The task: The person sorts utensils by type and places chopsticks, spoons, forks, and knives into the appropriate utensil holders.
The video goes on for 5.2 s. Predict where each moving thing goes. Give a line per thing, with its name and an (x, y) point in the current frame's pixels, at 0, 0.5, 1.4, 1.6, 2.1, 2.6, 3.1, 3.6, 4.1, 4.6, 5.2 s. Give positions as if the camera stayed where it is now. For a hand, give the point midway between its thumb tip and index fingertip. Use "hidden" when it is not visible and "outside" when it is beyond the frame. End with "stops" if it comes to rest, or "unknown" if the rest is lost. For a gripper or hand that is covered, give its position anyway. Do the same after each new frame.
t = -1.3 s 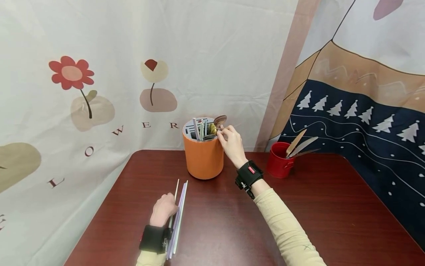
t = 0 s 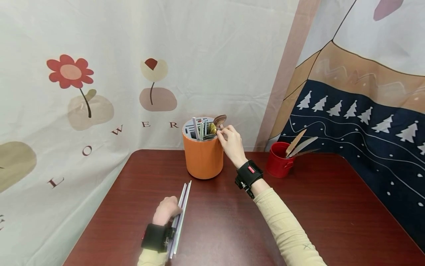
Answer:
bunch of pastel chopsticks: (177, 218) (178, 217) (173, 189) (175, 181) (175, 147) (172, 126) (176, 125) (188, 126) (191, 129) stops
left hand: (177, 214) (177, 212) (175, 186) (175, 178) (175, 148) (177, 128) (180, 124) (191, 128) (194, 132) (195, 135) (195, 139)

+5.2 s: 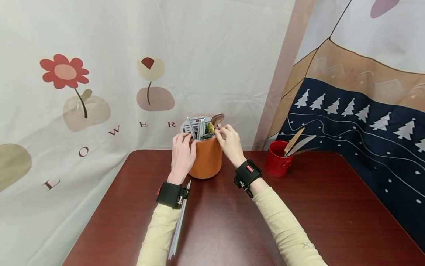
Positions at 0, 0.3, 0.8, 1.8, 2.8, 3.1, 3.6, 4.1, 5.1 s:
bunch of pastel chopsticks: (181, 219) (181, 219) (181, 219) (181, 217) (182, 212) (181, 203) (179, 175) (170, 142) (180, 127)
left hand: (193, 138) (191, 145) (186, 173) (185, 205) (185, 204) (180, 195) (179, 170) (175, 142) (184, 126)

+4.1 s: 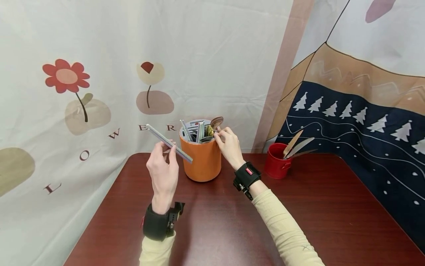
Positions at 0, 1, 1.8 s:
bunch of pastel chopsticks: (170, 144) (179, 129) (189, 130)
left hand: (174, 144) (183, 129) (192, 133)

